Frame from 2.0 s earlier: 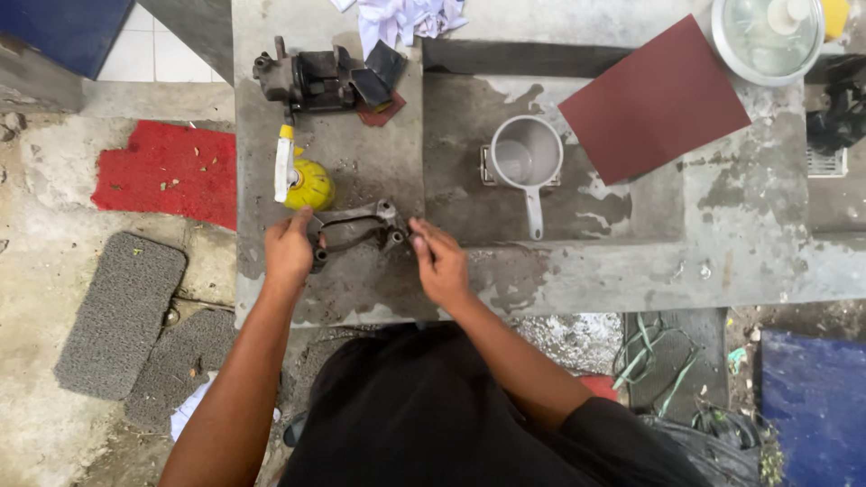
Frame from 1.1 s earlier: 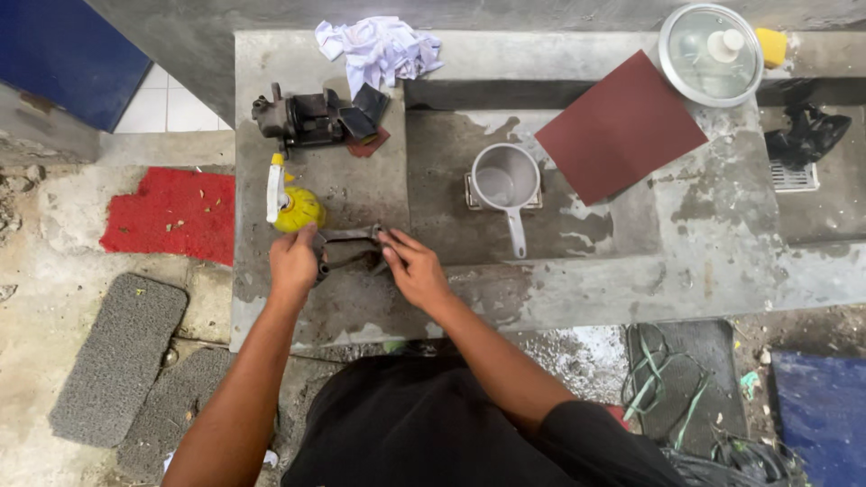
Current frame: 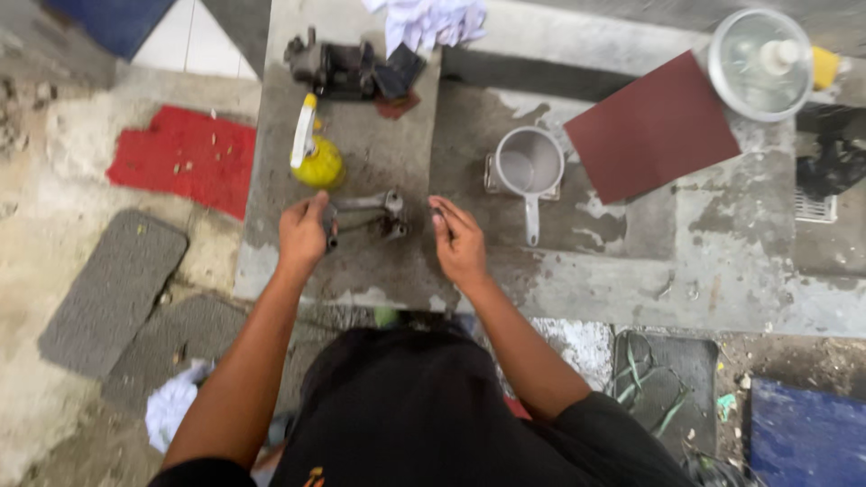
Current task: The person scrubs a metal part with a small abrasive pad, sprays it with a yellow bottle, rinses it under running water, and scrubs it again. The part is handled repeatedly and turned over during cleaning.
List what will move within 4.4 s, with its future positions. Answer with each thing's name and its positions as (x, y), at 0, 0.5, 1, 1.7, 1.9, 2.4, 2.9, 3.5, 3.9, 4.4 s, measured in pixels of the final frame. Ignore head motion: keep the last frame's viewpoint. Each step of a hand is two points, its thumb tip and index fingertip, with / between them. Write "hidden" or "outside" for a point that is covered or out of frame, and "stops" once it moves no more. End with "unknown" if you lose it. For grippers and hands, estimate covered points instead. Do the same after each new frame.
gray metal caliper bracket: (365, 218) (370, 223) (371, 209) (390, 206) (393, 205) (402, 211) (414, 212) (423, 199) (416, 197) (422, 202)
small abrasive pad: (436, 211) (407, 211) hidden hidden hidden hidden hidden hidden hidden hidden
left hand: (323, 194)/(333, 216) (319, 189)/(338, 221) (327, 168)/(357, 193) (370, 168)/(377, 199) (375, 166)/(381, 201) (380, 174)/(386, 199) (403, 177)/(405, 189) (414, 180)/(416, 191) (401, 169)/(409, 176) (413, 182)/(421, 184)
right hand: (438, 219)/(436, 204) (406, 219)/(407, 206) (352, 238)/(349, 212) (397, 196)/(388, 174) (409, 218)/(403, 190) (418, 209)/(406, 187) (427, 209)/(417, 182) (431, 213)/(434, 178) stops

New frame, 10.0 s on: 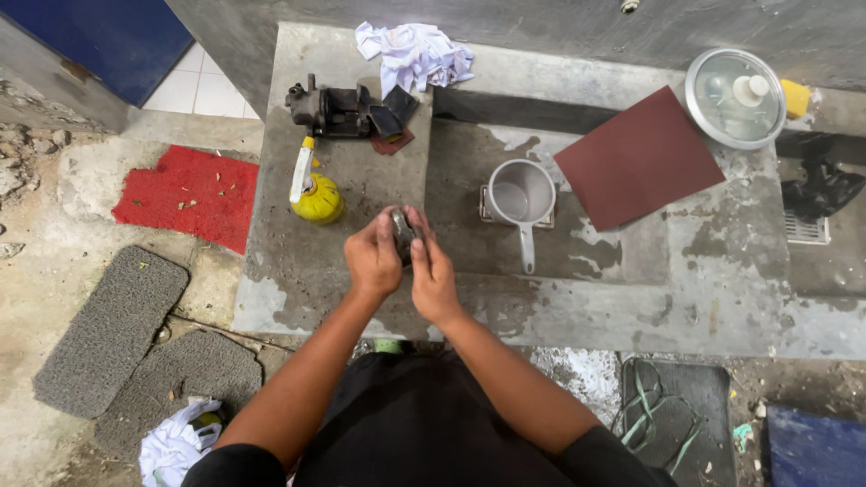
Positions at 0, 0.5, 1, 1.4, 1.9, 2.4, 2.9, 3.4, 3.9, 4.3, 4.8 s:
left hand: (386, 216)/(396, 210) (387, 212)/(397, 208) (400, 214)/(404, 206) (381, 209)/(393, 209) (389, 214)/(398, 215) (379, 207)/(389, 216) (394, 212)/(400, 217) (390, 205)/(394, 208) (374, 200)/(386, 207) (388, 196)/(389, 204) (382, 189)/(386, 214)
right hand: (415, 247)/(411, 219) (420, 246)/(419, 213) (422, 242)/(416, 209) (402, 249)/(413, 204) (406, 248)/(419, 205) (395, 257)/(420, 204) (402, 251)/(423, 203) (405, 258)/(426, 209) (392, 263)/(414, 208) (395, 256)/(422, 198) (388, 264)/(418, 197)

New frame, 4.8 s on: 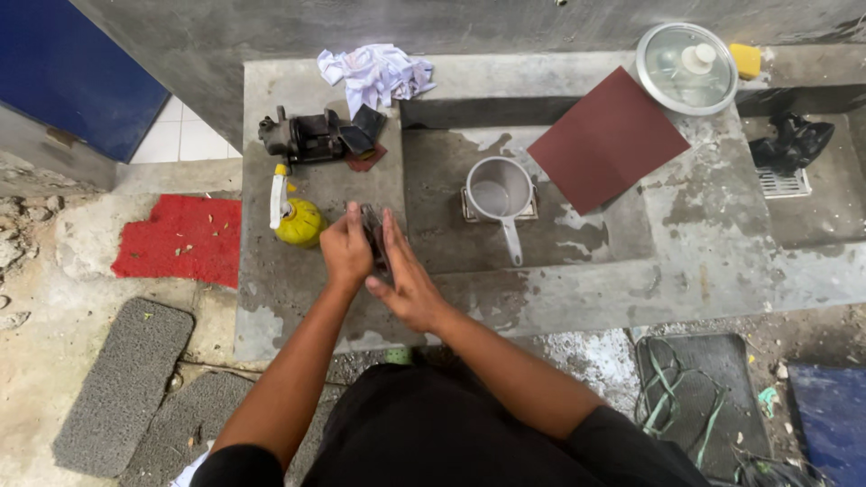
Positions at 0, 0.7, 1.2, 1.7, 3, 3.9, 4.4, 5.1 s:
left hand: (358, 207)/(367, 231) (354, 212)/(370, 224) (363, 222)/(374, 230) (334, 227)/(362, 229) (367, 225)/(377, 221) (362, 220)/(371, 219) (363, 216)/(376, 215) (342, 218)/(358, 214)
right hand: (369, 277)/(391, 210) (371, 285)/(395, 211) (375, 272)/(383, 219) (404, 269)/(396, 244) (389, 270)/(392, 228) (386, 285)/(397, 223) (388, 288)/(404, 221) (370, 301)/(386, 224)

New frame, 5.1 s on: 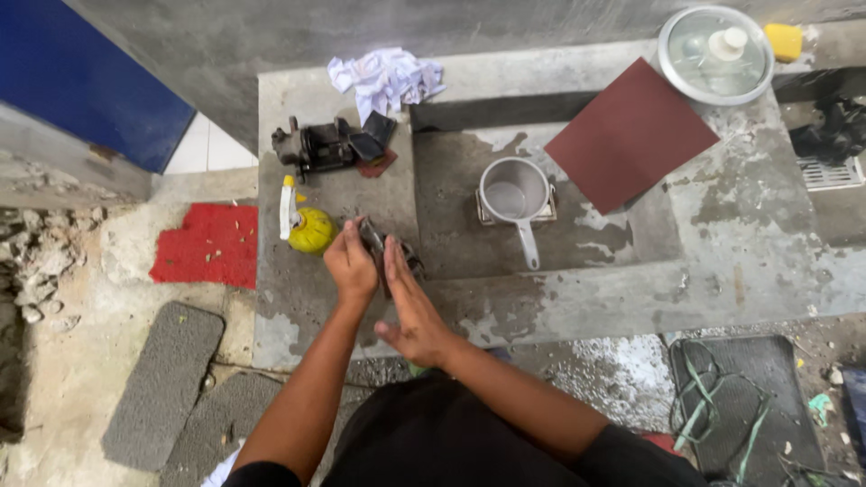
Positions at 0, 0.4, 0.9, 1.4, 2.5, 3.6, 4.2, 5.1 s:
gray metal caliper bracket: (379, 250) (378, 249) (381, 242) (384, 259) (372, 268) (366, 270) stops
small abrasive pad: hidden hidden hidden (471, 250) (410, 263) (403, 260) (405, 257) (398, 253)
left hand: (353, 226)/(369, 221) (353, 230)/(365, 223) (364, 226)/(374, 221) (383, 255)/(364, 237) (332, 249)/(336, 248) (319, 259)/(329, 261) (323, 260)/(331, 258) (322, 267)/(330, 264)
right hand: (377, 311)/(393, 233) (384, 303)/(388, 234) (385, 272)/(388, 228) (474, 260)/(474, 243) (416, 271)/(410, 251) (410, 269)/(407, 246) (411, 266)/(407, 245) (408, 267)/(401, 249)

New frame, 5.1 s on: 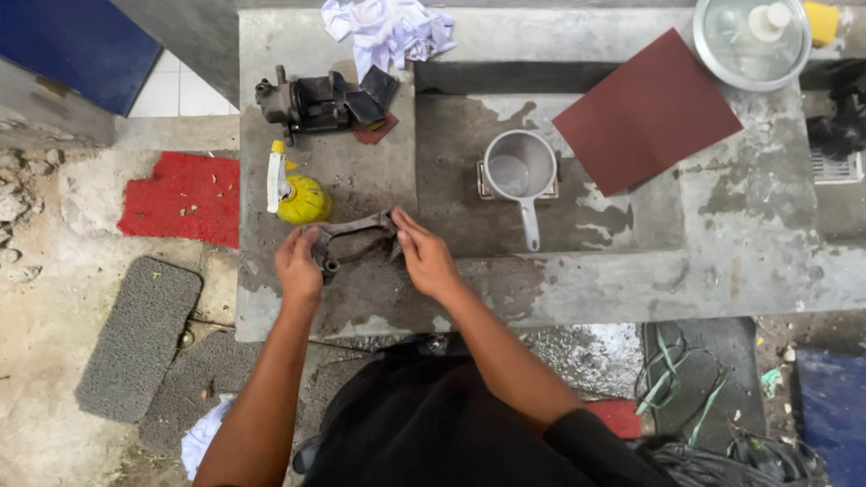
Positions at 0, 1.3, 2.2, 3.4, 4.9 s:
gray metal caliper bracket: (356, 239) (358, 245) (353, 249) (356, 249) (374, 250)
small abrasive pad: (394, 225) (406, 246) (391, 231) (401, 239) hidden
left hand: (310, 233)/(318, 231) (309, 245)/(321, 242) (309, 251)/(320, 245) (310, 252)/(324, 244) (353, 236)/(356, 229)
right hand: (404, 240)/(397, 220) (408, 246)/(406, 225) (401, 249)/(397, 230) (405, 248)/(403, 225) (402, 196)/(389, 191)

